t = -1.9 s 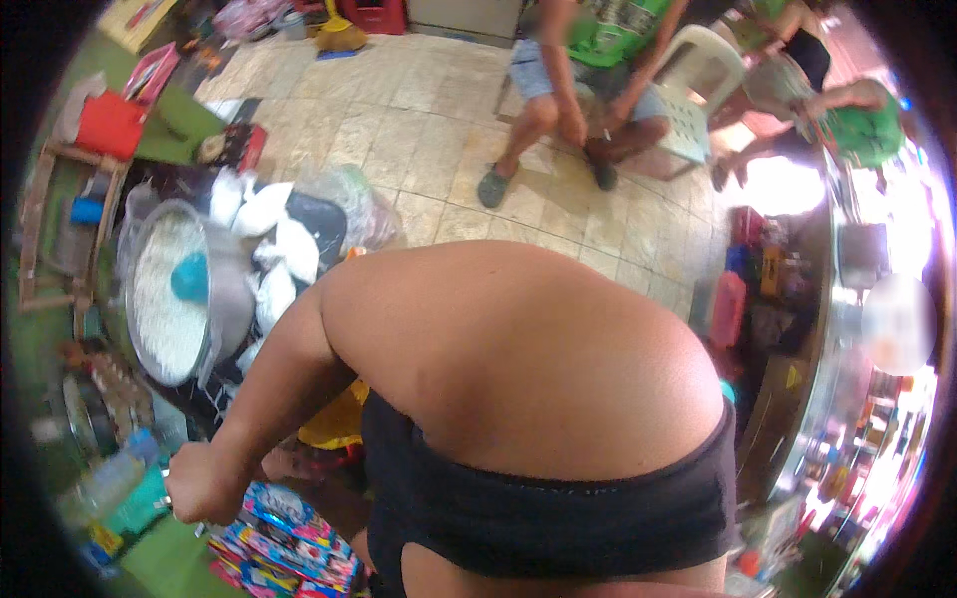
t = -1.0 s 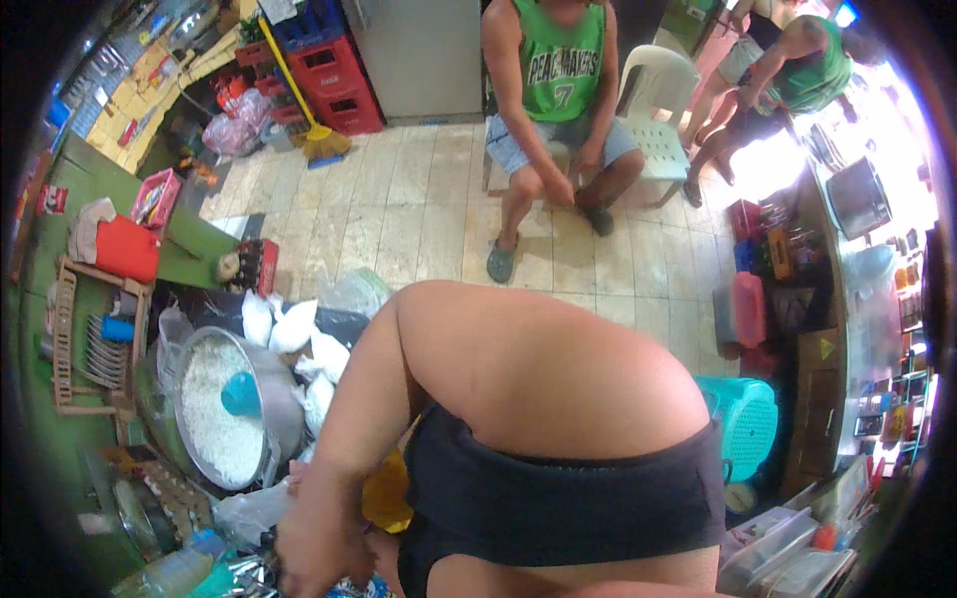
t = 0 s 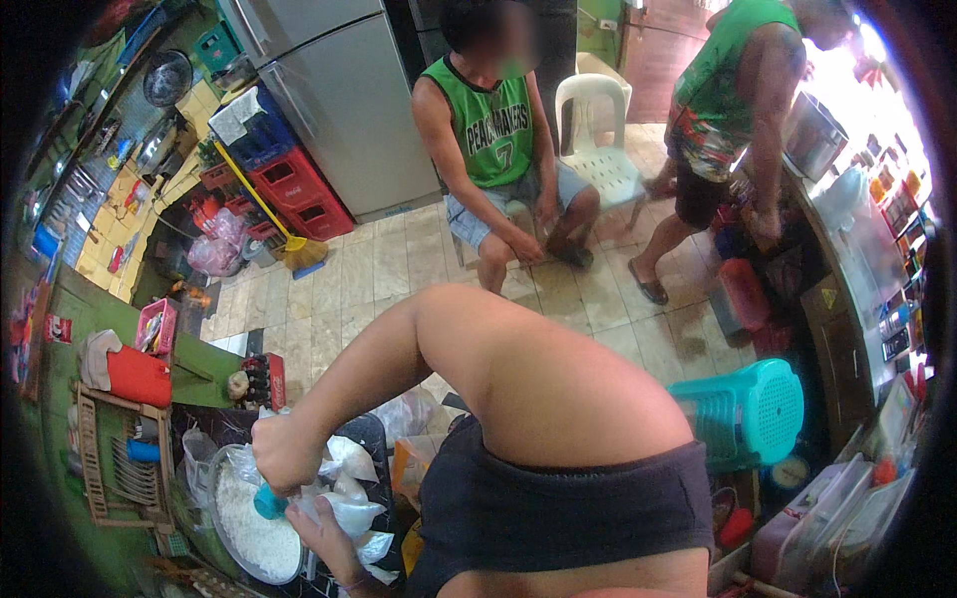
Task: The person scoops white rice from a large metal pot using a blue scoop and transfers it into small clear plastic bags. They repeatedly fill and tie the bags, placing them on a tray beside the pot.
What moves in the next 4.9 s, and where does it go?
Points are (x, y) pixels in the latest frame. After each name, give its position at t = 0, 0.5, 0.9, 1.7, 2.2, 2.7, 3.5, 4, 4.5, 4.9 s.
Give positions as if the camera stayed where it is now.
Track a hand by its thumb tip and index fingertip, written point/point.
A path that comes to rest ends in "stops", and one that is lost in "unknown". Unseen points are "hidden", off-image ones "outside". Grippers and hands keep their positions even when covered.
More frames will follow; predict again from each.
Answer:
small clear bag of rice: (351, 514) (314, 503) (130, 413) (172, 419) (256, 458) (316, 462) (344, 496) (347, 488) (348, 467) (361, 459)
left hand: (317, 496)/(300, 494) (292, 503)/(278, 505) (146, 469)/(134, 462) (192, 440)/(190, 435) (216, 465)/(218, 469) (300, 475)/(285, 459) (340, 454)/(340, 451) (341, 458)/(340, 456) (336, 460)/(334, 464) (340, 467)/(349, 469)
right hand: (305, 489)/(294, 479) (295, 450)/(287, 446) (221, 510)/(227, 515) (197, 443)/(204, 441) (226, 457)/(220, 453) (299, 458)/(298, 451) (351, 462)/(349, 455) (341, 461)/(332, 445) (338, 456)/(324, 439) (340, 463)/(326, 450)

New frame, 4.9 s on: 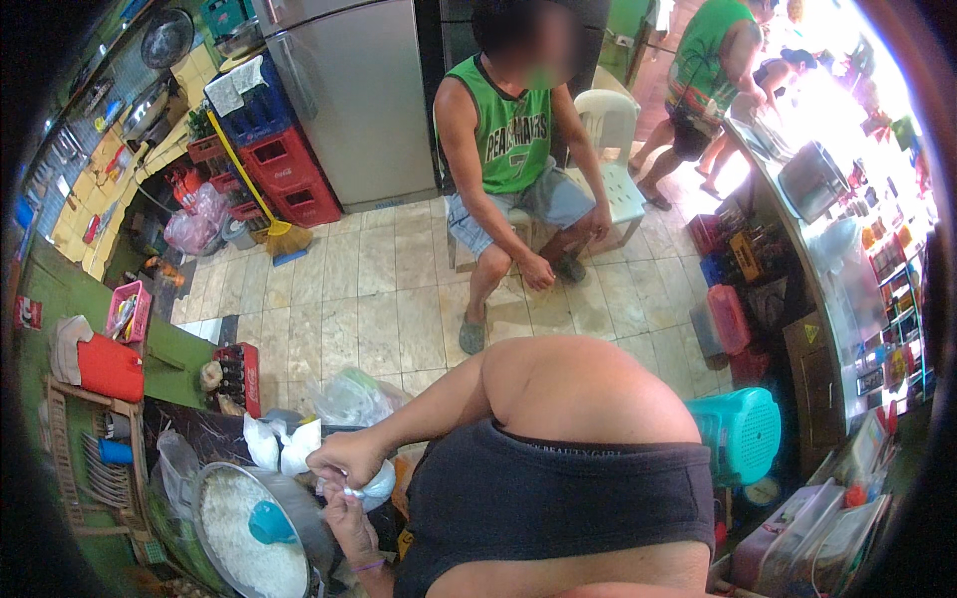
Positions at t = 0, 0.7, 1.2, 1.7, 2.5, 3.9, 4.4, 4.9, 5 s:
small clear bag of rice: (372, 484) (376, 498) (385, 514) (391, 515) outside outside stops
left hand: (351, 494)/(358, 494) (349, 494)/(346, 499) (347, 500)/(342, 492) (372, 520)/(367, 511) outside outside outside outside outside
right hand: (349, 488)/(334, 475) (351, 490)/(334, 477) (353, 516)/(336, 505) (350, 519)/(332, 508) (398, 499)/(388, 499) unknown

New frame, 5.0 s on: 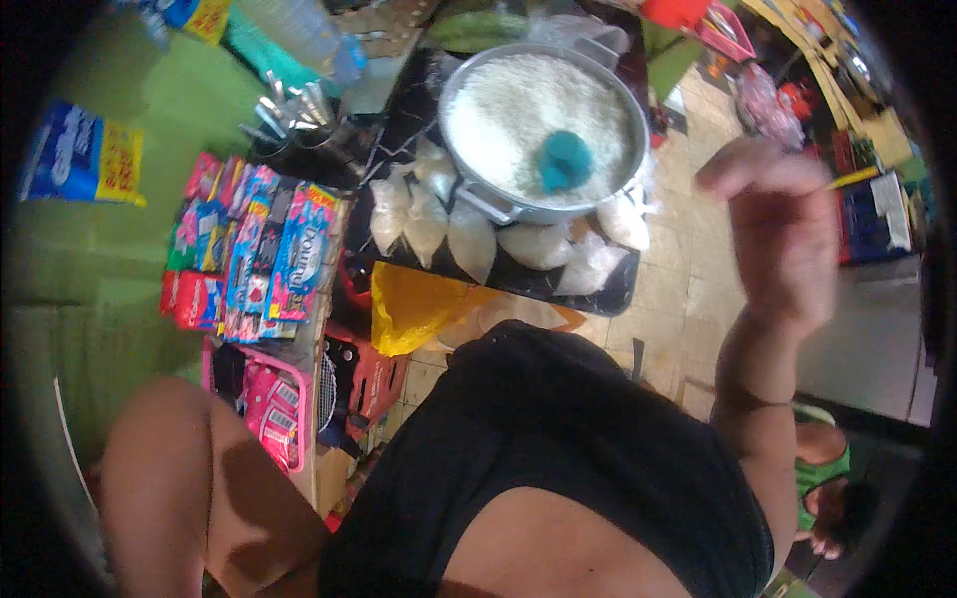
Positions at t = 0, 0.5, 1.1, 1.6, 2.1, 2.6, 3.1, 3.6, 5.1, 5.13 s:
clear plastic bag: hidden hidden hidden hidden hidden hidden (200, 512) (204, 537) (236, 562) (236, 565)
yellow plastic bag: (414, 305) (414, 305) (368, 351) (346, 405) (310, 590) stops
left hand: (388, 480)/(408, 492) (284, 335)/(273, 351) (361, 416)/(355, 425) (200, 551)/(189, 547) (200, 519)/(201, 529) (193, 516)/(190, 517) (203, 511)/(204, 515) (203, 511)/(206, 526) (254, 564)/(254, 564) (254, 561)/(255, 562)
right hand: (800, 245)/(748, 167) (455, 386)/(437, 372) (380, 419)/(369, 410) (378, 387)/(363, 382) (282, 447)/(270, 448) (294, 471)/(283, 471) (308, 450)/(298, 451) (298, 453)/(287, 452) (365, 433)/(356, 431) (366, 434)/(356, 432)

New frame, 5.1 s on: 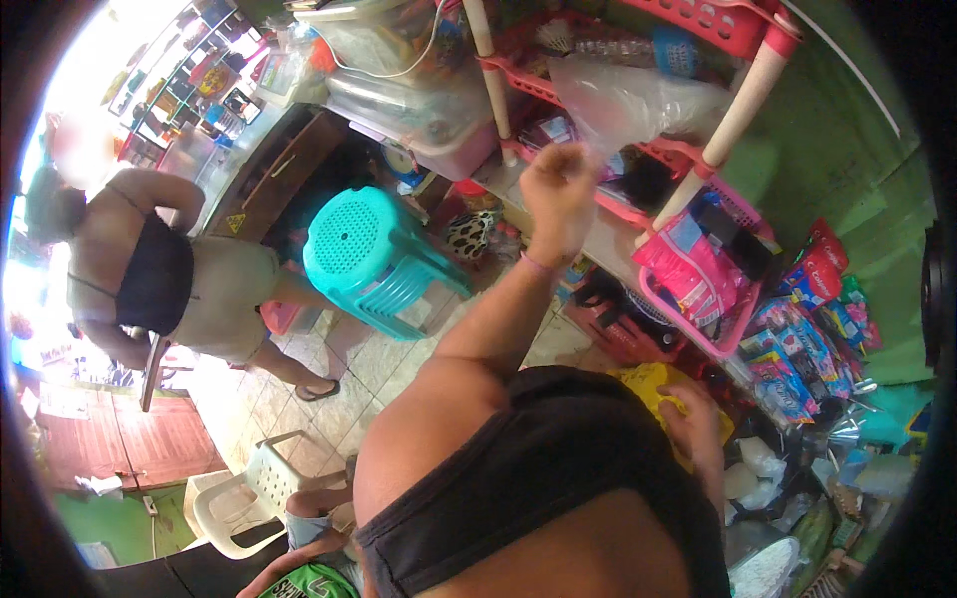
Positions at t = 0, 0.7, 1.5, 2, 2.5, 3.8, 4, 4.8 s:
clear plastic bag: (601, 120) (701, 228) (724, 400) (705, 390) (729, 385) (727, 467) (743, 471) (748, 493)
crumpled clear plastic bag: hidden hidden hidden hidden hidden hidden (700, 488) (699, 520)
left hand: (599, 157)/(594, 154) (707, 366)/(725, 363) (716, 378)/(721, 375) (715, 345)/(717, 344) (752, 311)/(751, 327) (757, 416)/(749, 414) (798, 413)/(788, 410) (802, 395)/(793, 396)
right hand: (666, 406)/(668, 392) (707, 393)/(729, 354) (756, 425)/(769, 391) (709, 407)/(726, 389) (720, 444)/(716, 438) (715, 479)/(716, 470) (700, 523)/(697, 523) (683, 565)/(681, 566)

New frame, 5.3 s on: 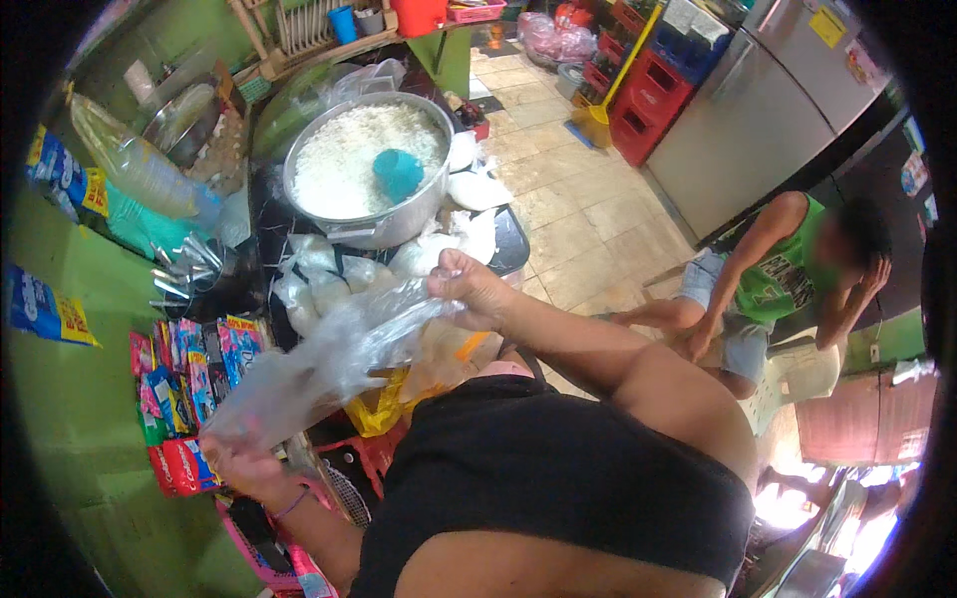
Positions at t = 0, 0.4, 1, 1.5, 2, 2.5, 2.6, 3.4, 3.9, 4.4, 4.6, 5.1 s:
clear plastic bag: (307, 374) (282, 392) (321, 375) (368, 335) (421, 298) (470, 273) (475, 261) (465, 235) (471, 208) (494, 207) (468, 196) (247, 281)
crumpled clear plastic bag: (396, 317) (462, 383) (436, 349) (410, 313) (460, 282) (520, 245) (533, 238) hidden hidden hidden hidden (531, 226)
left hand: (215, 434)/(218, 425) (220, 435)/(223, 430) (333, 354)/(341, 353) (407, 344)/(399, 327) (460, 311)/(453, 296) (440, 257)/(439, 257) (427, 245)/(431, 252) (427, 235)/(422, 211) (448, 230)/(447, 203) (483, 221)/(480, 211) (447, 237)/(454, 225) (222, 326)/(198, 300)
right hand: (431, 286)/(449, 272) (463, 382)/(465, 375) (413, 430)/(414, 428) (387, 330)/(384, 312) (435, 262)/(431, 270) (510, 293)/(477, 254) (522, 279)/(493, 238) (540, 248)/(527, 246) (508, 247)/(487, 246) (545, 199)/(541, 194) (532, 209)/(520, 197) (521, 204)/(519, 214)

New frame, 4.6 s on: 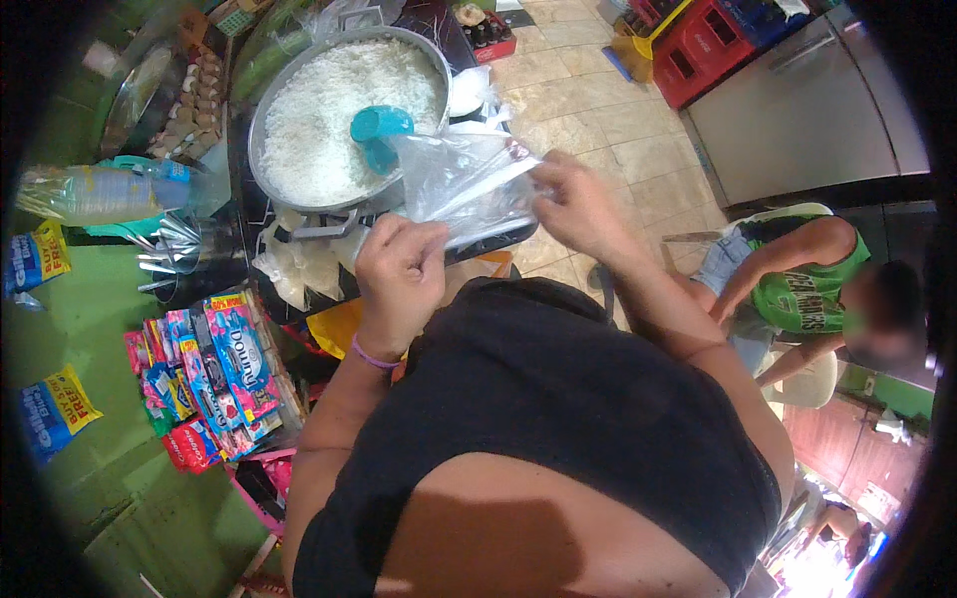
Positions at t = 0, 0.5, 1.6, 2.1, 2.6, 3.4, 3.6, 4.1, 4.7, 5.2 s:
blue plastic scoop: (381, 135) (381, 135) (381, 135) (381, 135) (381, 135) (381, 135) (385, 135) (382, 138) (389, 83) (330, 31)
clear plastic bag: (461, 185) (216, 290) (350, 448) (354, 456) (355, 447) (277, 404) (290, 359) (284, 328) (282, 317) (288, 343)
crumpled clear plastic bag: hidden (539, 230) (249, 352) (230, 382) (239, 396) (296, 57) (330, 23) (330, 23) (330, 23) hidden
left hand: (429, 244)/(438, 234) (200, 345)/(172, 323) (360, 471)/(330, 459) (367, 474)/(338, 466) (368, 464)/(335, 453) (296, 435)/(253, 417) (299, 396)/(257, 373) (290, 355)/(252, 350) (282, 347)/(251, 347) (292, 373)/(259, 374)
right hand: (543, 202)/(531, 182) (530, 195)/(526, 208) (249, 369)/(243, 356) (237, 376)/(218, 386) (244, 389)/(234, 397) (309, 124)/(304, 114) (399, 115)/(381, 126) (397, 143)/(379, 137) (396, 92)/(399, 73) (346, 40)/(338, 32)

